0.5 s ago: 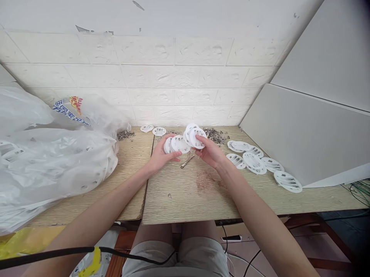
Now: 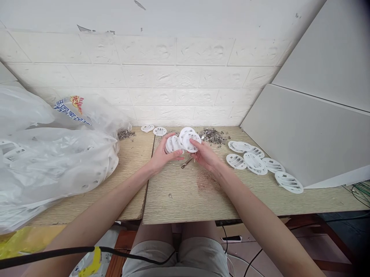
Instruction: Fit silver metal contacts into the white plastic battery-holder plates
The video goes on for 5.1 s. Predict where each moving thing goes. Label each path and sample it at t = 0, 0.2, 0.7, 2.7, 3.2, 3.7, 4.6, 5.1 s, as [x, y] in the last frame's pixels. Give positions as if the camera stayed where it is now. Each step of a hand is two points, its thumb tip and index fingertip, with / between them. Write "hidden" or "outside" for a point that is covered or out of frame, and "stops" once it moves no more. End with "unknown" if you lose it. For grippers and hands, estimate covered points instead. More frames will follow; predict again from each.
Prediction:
white round battery-holder plate: [236, 162] [236, 162] [236, 162] [236, 162] [236, 162] [236, 162] [207, 154] [174, 149]
left hand: [183, 150]/[176, 134] [182, 149]/[178, 134] [185, 154]/[180, 134] [175, 144]/[170, 130] [175, 144]/[170, 132] [174, 144]/[169, 131] [185, 150]/[193, 151] [175, 143]/[180, 139]
right hand: [188, 138]/[187, 139] [188, 140]/[185, 139] [187, 142]/[183, 140] [235, 207]/[227, 212] unknown

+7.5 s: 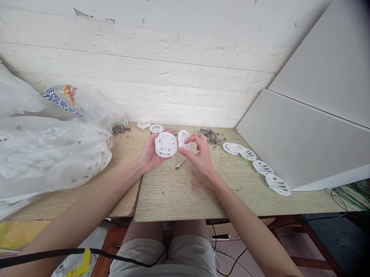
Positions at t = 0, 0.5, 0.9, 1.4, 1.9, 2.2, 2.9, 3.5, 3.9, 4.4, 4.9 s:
white round battery-holder plate: [166, 148] [170, 151] [168, 150] [166, 148] [166, 148] [166, 148] [168, 151] [169, 151] [170, 150] [175, 155] [164, 145]
white round battery-holder plate: [184, 141] [180, 146] [174, 144] [172, 143] [172, 143] [172, 143] [177, 146] [196, 149] [214, 158] [231, 163] [231, 163]
white round battery-holder plate: [166, 144] [172, 147] [169, 146] [167, 145] [166, 145] [167, 145] [169, 147] [168, 148] [169, 148] [178, 153] [216, 159]
white round battery-holder plate: [235, 148] [235, 148] [235, 148] [235, 147] [228, 142] [224, 138] [225, 146] stops
left hand: [162, 131]/[172, 132] [171, 137]/[178, 137] [174, 148]/[174, 140] [171, 146]/[171, 140] [171, 146]/[170, 140] [171, 146]/[170, 141] [176, 148]/[175, 140] [173, 144]/[171, 142] [170, 140]/[173, 140] [178, 145]/[183, 146] [163, 136]/[167, 137]
right hand: [179, 148]/[185, 144] [173, 155]/[182, 141] [186, 143]/[185, 136] [237, 149]/[239, 143] [230, 145]/[234, 145] [229, 141]/[230, 141] [234, 146]/[232, 149] [197, 146]/[195, 144] [211, 151]/[208, 148] [183, 150]/[181, 147] [218, 154]/[212, 155]

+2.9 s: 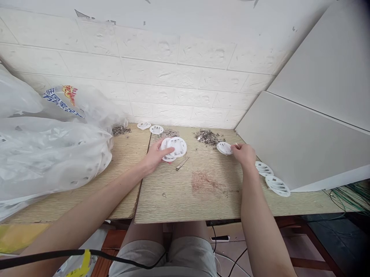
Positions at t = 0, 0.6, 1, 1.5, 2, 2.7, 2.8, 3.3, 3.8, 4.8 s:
white round battery-holder plate: [169, 152] [169, 152] [170, 151] [176, 156] [164, 146] [174, 151] [173, 150] [164, 145] [164, 149] [165, 152]
white round battery-holder plate: [177, 147] [197, 150] [215, 159] [231, 164] stops
white round battery-holder plate: [170, 148] [169, 150] [170, 149] [179, 154] [217, 160] stops
small silver metal contact: hidden hidden hidden hidden hidden [197, 147] [196, 147] [178, 137] [171, 147] [171, 149]
left hand: [177, 149]/[175, 141] [173, 145]/[172, 143] [171, 141]/[174, 141] [178, 146]/[183, 147] [163, 137]/[168, 138] [177, 155]/[174, 141] [177, 154]/[174, 142] [167, 145]/[167, 144] [170, 146]/[168, 148] [172, 148]/[170, 151]
right hand: [234, 147]/[232, 150] [197, 147]/[195, 145] [211, 152]/[208, 149] [183, 151]/[181, 148] [218, 155]/[212, 156] [198, 148]/[197, 152] [198, 147]/[197, 151] [179, 139]/[179, 138] [170, 151]/[171, 150] [172, 152]/[171, 150]

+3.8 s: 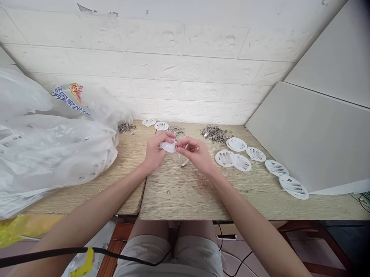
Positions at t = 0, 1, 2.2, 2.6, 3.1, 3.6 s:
right hand: [175, 149]/[176, 147] [177, 149]/[176, 148] [178, 151]/[175, 152] stops

